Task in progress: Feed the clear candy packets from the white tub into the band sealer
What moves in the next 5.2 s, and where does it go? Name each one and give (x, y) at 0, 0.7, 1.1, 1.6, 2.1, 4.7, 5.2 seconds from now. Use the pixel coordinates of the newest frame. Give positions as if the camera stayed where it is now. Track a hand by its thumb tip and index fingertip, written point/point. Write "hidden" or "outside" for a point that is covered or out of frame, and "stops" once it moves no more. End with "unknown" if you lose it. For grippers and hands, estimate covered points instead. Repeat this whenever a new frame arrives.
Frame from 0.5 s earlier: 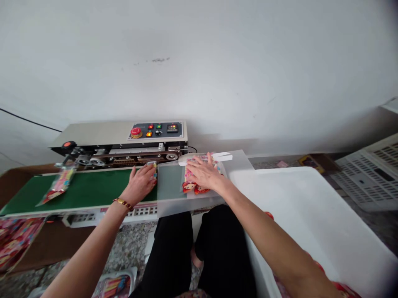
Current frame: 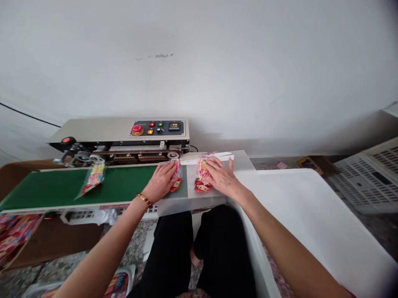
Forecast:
bunch of clear candy packets: (205, 175) (195, 173) (198, 175) (201, 177) (191, 177) hidden hidden
clear candy packet: (176, 176) (96, 179) (96, 179) hidden hidden hidden hidden
clear candy packet: hidden (177, 176) (144, 174) (85, 180) (85, 180) hidden hidden
clear candy packet: hidden hidden hidden (188, 179) (161, 179) hidden hidden
bunch of clear candy packets: hidden hidden hidden hidden hidden (329, 291) (327, 273)
left hand: (176, 177)/(178, 166) (181, 175)/(182, 165) (149, 173)/(152, 166) (187, 179)/(187, 168) (161, 180)/(164, 169) unknown
right hand: (206, 175)/(203, 166) (203, 177)/(199, 169) (192, 172)/(188, 167) (204, 173)/(197, 168) (189, 173)/(184, 168) (314, 271)/(329, 281) unknown

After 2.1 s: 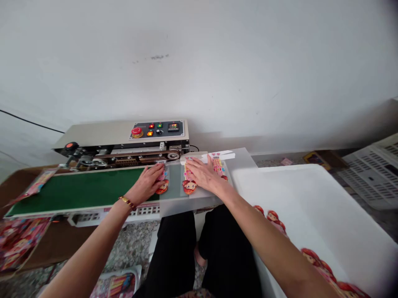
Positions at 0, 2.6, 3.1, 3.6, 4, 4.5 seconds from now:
bunch of clear candy packets: hidden (340, 290) (337, 272) (333, 248) (240, 206) (205, 175)
right hand: (189, 173)/(184, 168) (324, 270)/(340, 280) unknown

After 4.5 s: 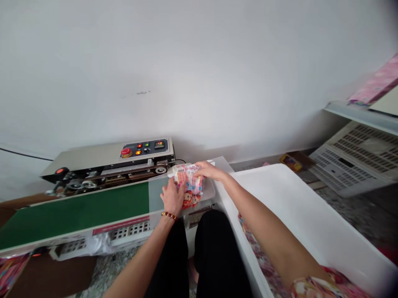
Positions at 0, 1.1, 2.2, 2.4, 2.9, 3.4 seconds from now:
bunch of clear candy packets: (189, 184) (185, 187) (191, 186) (185, 186) (185, 185) (175, 185)
clear candy packet: hidden hidden (166, 188) (149, 193) (92, 203) (92, 203)
clear candy packet: hidden hidden hidden hidden (168, 189) (123, 196)
left hand: (183, 182)/(175, 179) (167, 189)/(169, 183) (168, 191)/(169, 179) (149, 194)/(152, 184) (171, 187)/(172, 178) (166, 188)/(169, 180)
right hand: (193, 175)/(193, 173) (182, 180)/(182, 178) (193, 180)/(187, 176) (181, 181)/(174, 177) (184, 184)/(181, 179) (176, 183)/(173, 180)

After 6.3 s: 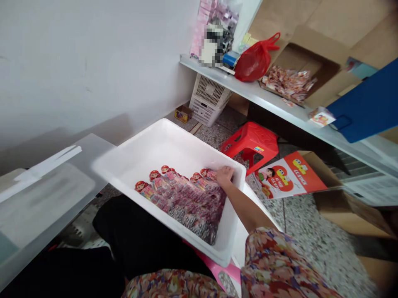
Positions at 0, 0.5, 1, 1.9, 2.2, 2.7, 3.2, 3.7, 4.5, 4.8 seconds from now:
bunch of clear candy packets: (213, 175) (211, 174) (185, 168) (35, 193) (40, 196) (30, 204) (20, 210) (19, 211) (26, 205) (30, 210)
right hand: (216, 173)/(221, 171) (212, 175)/(219, 171) (196, 170)/(197, 164) (17, 187)/(36, 178) (25, 186)/(37, 163) (13, 209)/outside outside (3, 219)/outside (7, 209)/(3, 203) (17, 205)/(0, 206)

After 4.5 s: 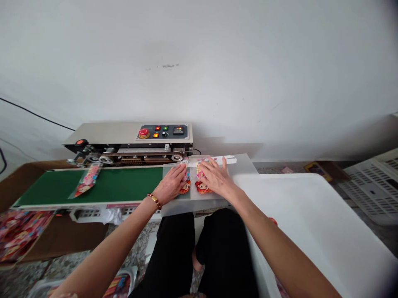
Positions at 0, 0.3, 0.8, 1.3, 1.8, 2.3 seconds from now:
bunch of clear candy packets: (204, 177) (202, 181) (203, 178) (198, 178) (210, 177) (191, 176)
clear candy packet: (185, 179) (187, 179) (191, 179) (173, 180) (119, 180) (119, 180)
clear candy packet: hidden hidden hidden hidden (188, 178) (142, 178)
left hand: (185, 181)/(189, 170) (197, 185)/(201, 174) (188, 179)/(191, 170) (173, 181)/(177, 171) (189, 181)/(192, 170) (180, 179)/(184, 171)
right hand: (201, 174)/(198, 168) (203, 175)/(197, 169) (203, 173)/(198, 167) (194, 176)/(192, 170) (208, 172)/(204, 166) (193, 173)/(190, 166)

